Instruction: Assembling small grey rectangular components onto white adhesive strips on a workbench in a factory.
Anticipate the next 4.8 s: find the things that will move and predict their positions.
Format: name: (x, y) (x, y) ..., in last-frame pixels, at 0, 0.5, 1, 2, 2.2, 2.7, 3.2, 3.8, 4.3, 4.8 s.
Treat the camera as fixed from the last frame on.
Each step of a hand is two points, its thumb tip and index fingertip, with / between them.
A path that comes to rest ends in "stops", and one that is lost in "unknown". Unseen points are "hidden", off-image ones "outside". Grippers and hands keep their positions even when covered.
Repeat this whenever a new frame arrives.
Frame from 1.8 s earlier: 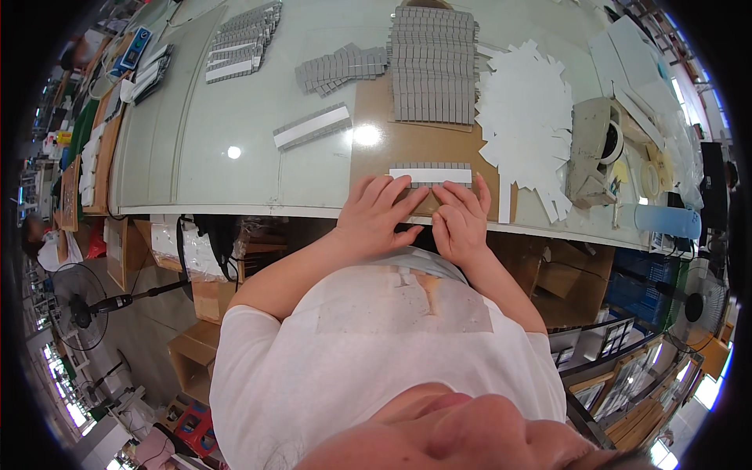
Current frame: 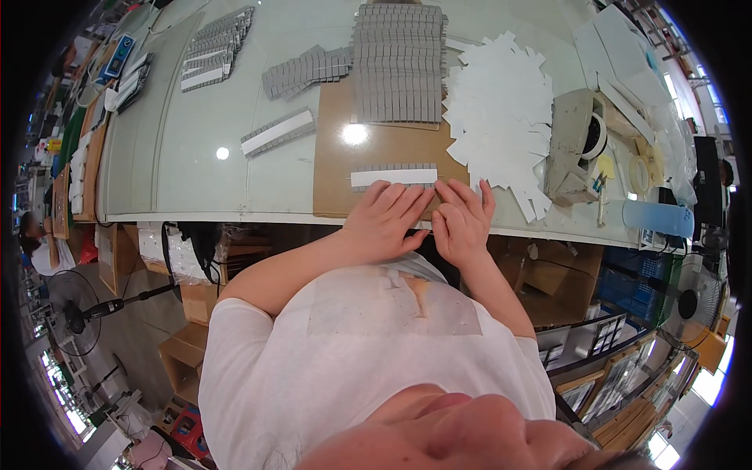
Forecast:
left hand: (420, 230)/(432, 195) (417, 229)/(424, 197) (420, 227)/(422, 194) (374, 235)/(379, 226) (359, 225)/(367, 203) (351, 226)/(363, 193) (352, 226)/(363, 193) (355, 219)/(363, 201) (389, 185)/(376, 177) (387, 185)/(373, 180)

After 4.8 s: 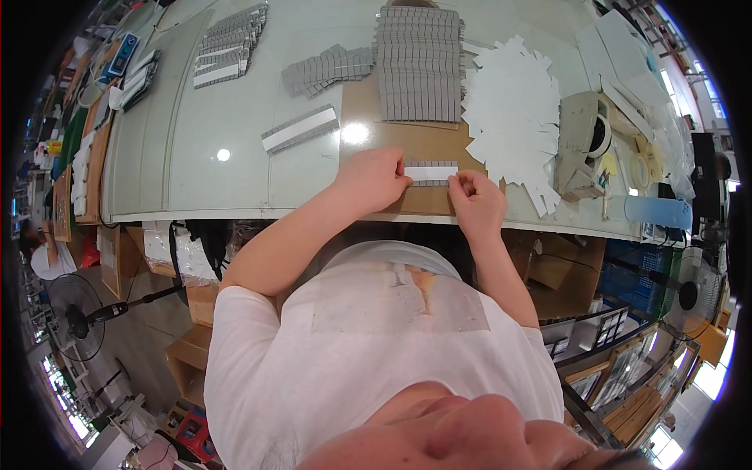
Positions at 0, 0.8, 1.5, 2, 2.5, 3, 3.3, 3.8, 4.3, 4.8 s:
grey tile strip with white tape: (419, 173) (417, 174) (419, 172) (374, 204) (299, 125) stops
blue flip-top water bottle: (658, 211) (658, 211) (658, 211) (658, 211) (658, 211) (652, 208) (653, 227) (597, 208) (603, 252) (609, 271)
left hand: (408, 182)/(393, 177) (368, 183)/(356, 178) (382, 223)/(385, 185) (348, 222)/(354, 223) (263, 131)/(259, 147) (367, 203)/(360, 198) (390, 215)/(386, 207) (532, 262)/(544, 188) (518, 288)/(547, 248) (543, 306)/(586, 252)
right hand: (452, 180)/(458, 177) (447, 203)/(456, 180) (447, 205)/(459, 180) (405, 230)/(406, 199) (540, 207)/(556, 197) (650, 192)/(666, 222) (650, 212)/(665, 234) (580, 207)/(608, 188) (620, 284)/(636, 167) (628, 304)/(653, 217)

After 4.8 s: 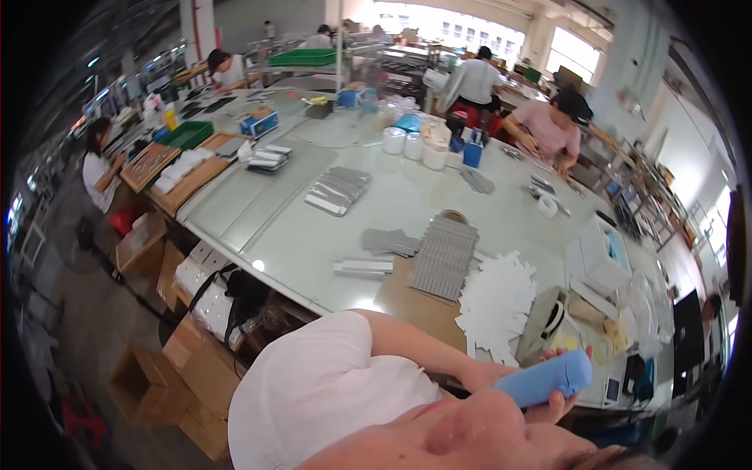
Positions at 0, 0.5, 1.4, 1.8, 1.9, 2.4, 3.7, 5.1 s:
blue flip-top water bottle: (542, 382) (542, 397) (594, 419) (598, 425) (614, 423) (644, 411) (677, 406) (679, 407)
left hand: (491, 419)/(533, 388) (490, 426)/(536, 405) (459, 410)/(463, 410) stops
right hand: (555, 392)/(586, 347) (537, 405)/(588, 380) (532, 417)/(622, 411) (538, 423)/(616, 415) (548, 421)/(630, 421) (585, 436)/(620, 391) outside/(643, 416) outside/(644, 415)

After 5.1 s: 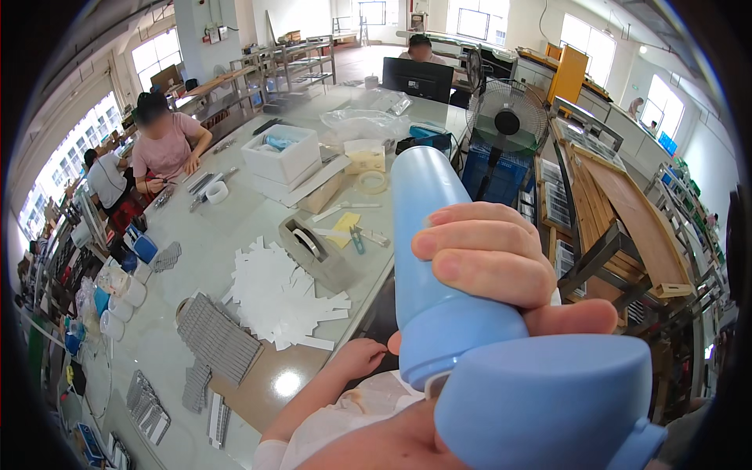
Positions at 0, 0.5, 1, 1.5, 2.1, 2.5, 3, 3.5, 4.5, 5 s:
blue flip-top water bottle: (447, 273) (448, 276) (450, 281) (445, 286) (443, 267) (441, 273) (436, 288) (431, 283) (369, 334) (378, 325)
left hand: (381, 356)/(385, 351) (382, 355)/(385, 350) (382, 356)/(385, 350) (382, 357)/(385, 351) (381, 357)/(384, 352) (382, 356)/(384, 351) (382, 357)/(385, 351) (387, 358)/(386, 341) (384, 370)/(380, 333) (388, 365)/(378, 325)

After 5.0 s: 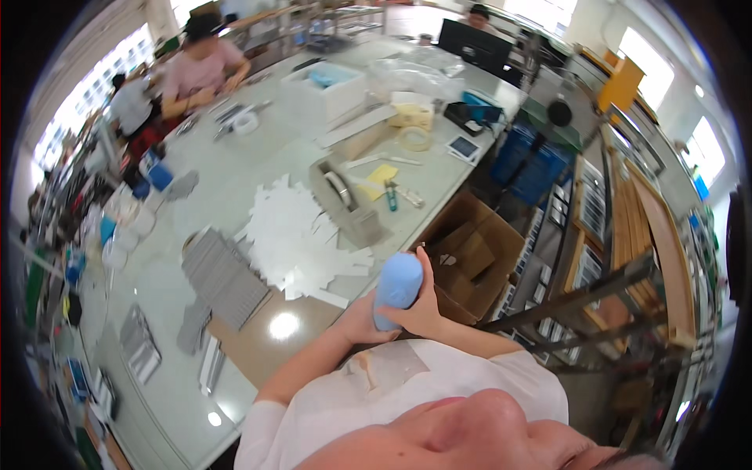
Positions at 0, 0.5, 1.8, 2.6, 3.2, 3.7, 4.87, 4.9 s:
blue flip-top water bottle: (397, 291) (456, 158) (362, 138) stops
grey tile strip: hidden hidden hidden (260, 303) (279, 316) (278, 329) stops
white adhesive strip: (330, 298) (330, 298) (330, 298) (330, 298) (330, 298) (326, 295) (303, 353) (303, 353)
left hand: (397, 334)/(395, 290) (389, 320)/(388, 306) (317, 348)/(316, 344) (294, 446)/(289, 447) (291, 363)/(286, 353) (296, 364)/(275, 349) (292, 368)/(272, 356) (291, 369)/(272, 356)
right hand: (380, 308)/(410, 256) (434, 149)/(469, 132) (348, 177)/(350, 164) (285, 276)/(280, 272) (310, 331)/(297, 310) (358, 315)/(344, 300) (315, 324)/(309, 322) (316, 323)/(310, 322)

